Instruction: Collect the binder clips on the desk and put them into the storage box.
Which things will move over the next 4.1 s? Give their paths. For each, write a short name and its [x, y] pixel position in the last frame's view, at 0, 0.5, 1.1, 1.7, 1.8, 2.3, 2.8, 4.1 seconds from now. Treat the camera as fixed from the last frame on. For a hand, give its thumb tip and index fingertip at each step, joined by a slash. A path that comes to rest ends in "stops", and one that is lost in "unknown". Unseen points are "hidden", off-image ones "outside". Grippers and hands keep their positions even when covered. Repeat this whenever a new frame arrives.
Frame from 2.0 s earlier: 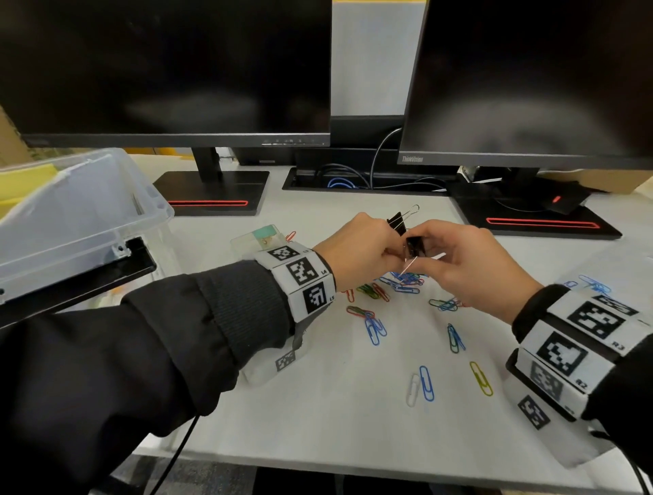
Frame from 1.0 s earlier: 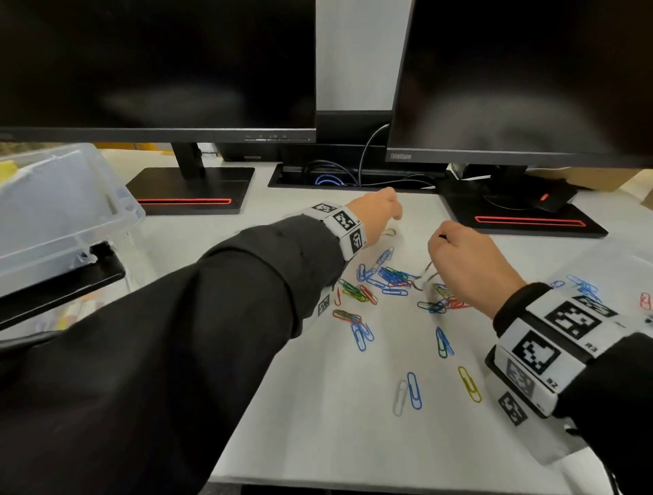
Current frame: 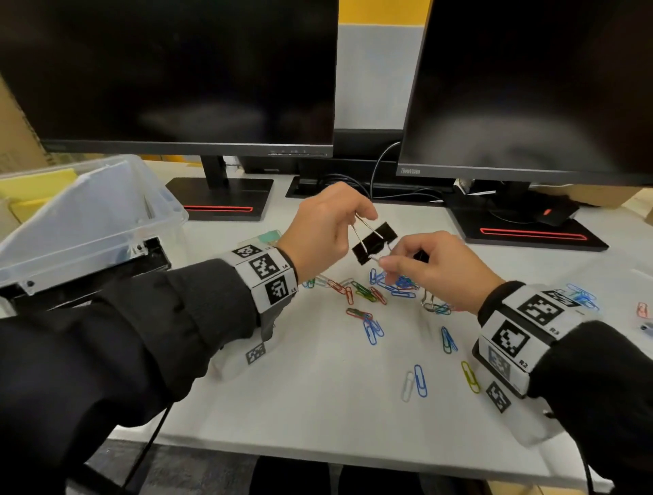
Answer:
black binder clip: [373, 243] [397, 248] [368, 235] [355, 262] [355, 247] [359, 204] [365, 223] [56, 117]
black binder clip: [420, 258] [428, 250] [422, 261] [432, 263] [445, 250] [381, 215] [364, 233] [61, 118]
left hand: [343, 212]/[370, 213] [397, 241]/[416, 232] [388, 244]/[374, 232] [369, 252]/[352, 241] [367, 233]/[352, 224] [368, 200]/[378, 188] [361, 184]/[377, 195] [94, 108]/[98, 98]
right hand: [377, 257]/[381, 269] [403, 240]/[391, 249] [384, 250]/[377, 243] [415, 213]/[410, 239] [426, 221]/[425, 234] [397, 184]/[372, 192] [395, 188]/[368, 192] unknown

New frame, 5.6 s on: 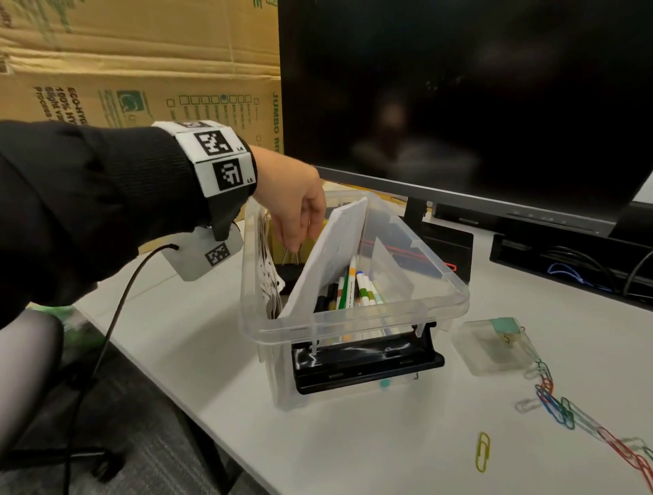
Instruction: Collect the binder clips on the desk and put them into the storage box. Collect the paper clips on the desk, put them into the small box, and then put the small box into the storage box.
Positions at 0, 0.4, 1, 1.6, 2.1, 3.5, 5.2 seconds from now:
bunch of colored paper clips: [576, 418] [576, 418] [576, 418] [576, 418] [576, 418] outside outside
left hand: [301, 246]/[314, 237] [380, 179]/[390, 173] [498, 460]/[479, 447] [518, 433]/[462, 402] [517, 426]/[461, 351] outside outside

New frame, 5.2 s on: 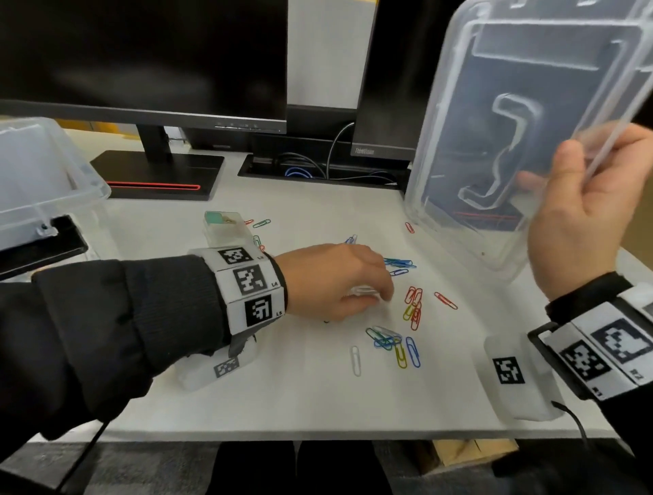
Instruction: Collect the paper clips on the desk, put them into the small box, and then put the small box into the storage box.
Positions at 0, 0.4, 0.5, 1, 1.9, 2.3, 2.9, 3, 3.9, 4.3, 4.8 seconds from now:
clear storage box lid with handle: [525, 138] [543, 213] [547, 229] [564, 298] stops
small clear hinged plastic box: [225, 229] [225, 229] [225, 229] [225, 229] hidden hidden [295, 202] [330, 211] [363, 205] [403, 214] [435, 205]
bunch of colored paper clips: [393, 296] [379, 289] [382, 289] [381, 280] [338, 286] [338, 286] [338, 286] [338, 286] [338, 286] [344, 287] [346, 297]
left hand: [380, 298]/[390, 297] [367, 328]/[374, 335] [368, 314]/[375, 320] [390, 324]/[396, 333] [236, 239]/[248, 202] [248, 250]/[241, 207] [311, 207]/[301, 177] [348, 211]/[339, 186] [314, 213]/[288, 196] [351, 253]/[344, 239] [381, 270]/[383, 257]

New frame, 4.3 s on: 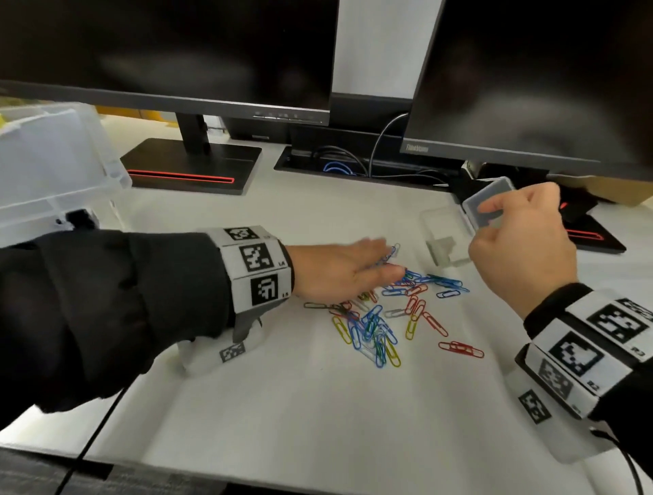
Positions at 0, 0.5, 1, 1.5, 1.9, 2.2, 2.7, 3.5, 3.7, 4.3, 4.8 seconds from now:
small clear hinged plastic box: [461, 227] [503, 217] [487, 232] [451, 231] [442, 246] [438, 240] [415, 266] [420, 247] [425, 247] [423, 240] [427, 235]
bunch of colored paper clips: [383, 306] [384, 316] [378, 335] [370, 335] [355, 319] [357, 306] [405, 226] [406, 260] [413, 262] [411, 254] [417, 249]
left hand: [395, 270]/[385, 249] [429, 291]/[430, 273] [448, 328]/[451, 316] [401, 333]/[412, 325] [364, 350]/[399, 296] [369, 316]/[382, 310] [421, 227]/[431, 223] [414, 282]/[411, 245] [389, 250]/[409, 245] [444, 400]/[451, 392] [396, 342]/[416, 330]
right hand: [487, 224]/[489, 203] [517, 235]/[531, 193] [523, 240]/[508, 203] [466, 236]/[469, 196] [465, 245]/[451, 201] [460, 239]/[449, 194] [424, 258]/[401, 223] [429, 248]/[410, 203] [439, 247]/[416, 206] [438, 243]/[424, 197] [445, 238]/[430, 194]

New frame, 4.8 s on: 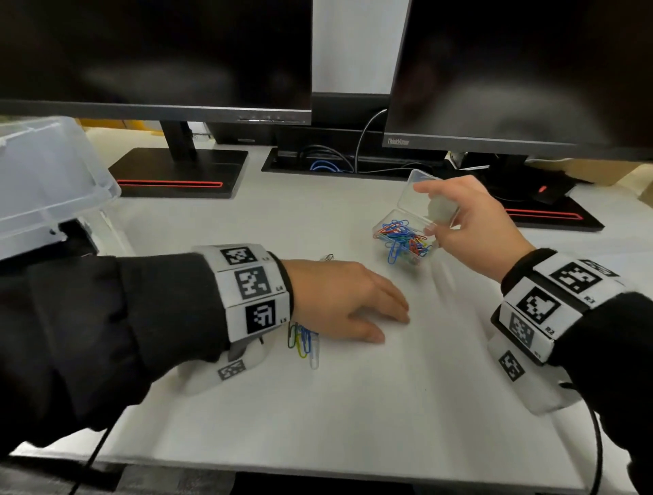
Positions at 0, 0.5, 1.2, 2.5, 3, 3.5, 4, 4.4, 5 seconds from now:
small clear hinged plastic box: [411, 225] [406, 238] [395, 264] [395, 259] [395, 259] [395, 259] [387, 258] [383, 260] [377, 260]
bunch of colored paper clips: [403, 239] [398, 253] [383, 278] [388, 272] [388, 272] [388, 272] [381, 272] [376, 274] [369, 274]
left hand: [387, 328]/[406, 316] [318, 364]/[360, 285] [368, 241]/[378, 229] [345, 279]/[346, 265] [353, 329]/[375, 310] [320, 351]/[351, 301] [340, 335]/[370, 293] [330, 313]/[344, 305] [357, 291]/[370, 251]
right hand: [430, 226]/[413, 185] [421, 241]/[401, 201] [403, 272]/[383, 231] [453, 278]/[461, 258] [446, 321]/[436, 315] [406, 225]/[395, 213] [413, 259]/[396, 242] [396, 267]/[391, 244] [393, 261]/[383, 242]

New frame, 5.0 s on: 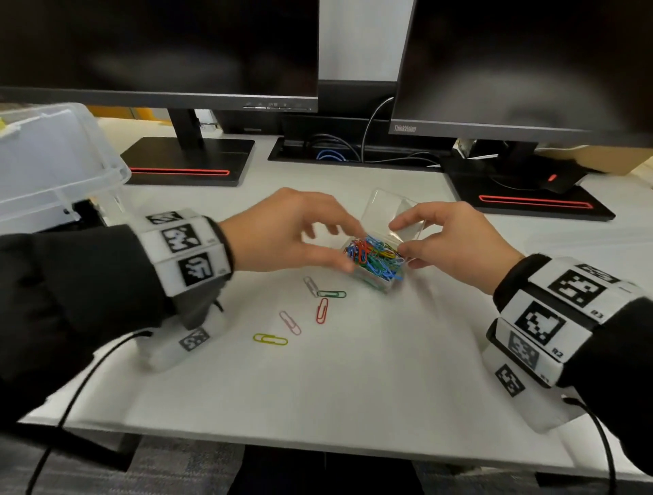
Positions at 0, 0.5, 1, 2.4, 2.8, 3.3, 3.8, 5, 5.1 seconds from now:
small clear hinged plastic box: [382, 245] [369, 224] [370, 225] [364, 245] [365, 251] [348, 263] [351, 262] [356, 260] [356, 259]
bunch of colored paper clips: [373, 258] [361, 239] [362, 238] [359, 258] [361, 265] [343, 276] [346, 278] [352, 272] [352, 271]
left hand: [362, 273]/[375, 234] [305, 342]/[357, 288] [280, 350]/[330, 297] [275, 333]/[282, 298] [286, 315]/[283, 313] [355, 241]/[356, 241] [347, 248]/[363, 251] [347, 255]/[357, 249] [352, 239]/[361, 235]
right hand: [398, 246]/[388, 227] [390, 228]/[380, 208] [390, 230]/[382, 208] [382, 244]/[370, 230] [381, 253]/[368, 236] [364, 282]/[350, 247] [361, 276]/[353, 245] [386, 250]/[359, 243] [389, 242]/[362, 235]

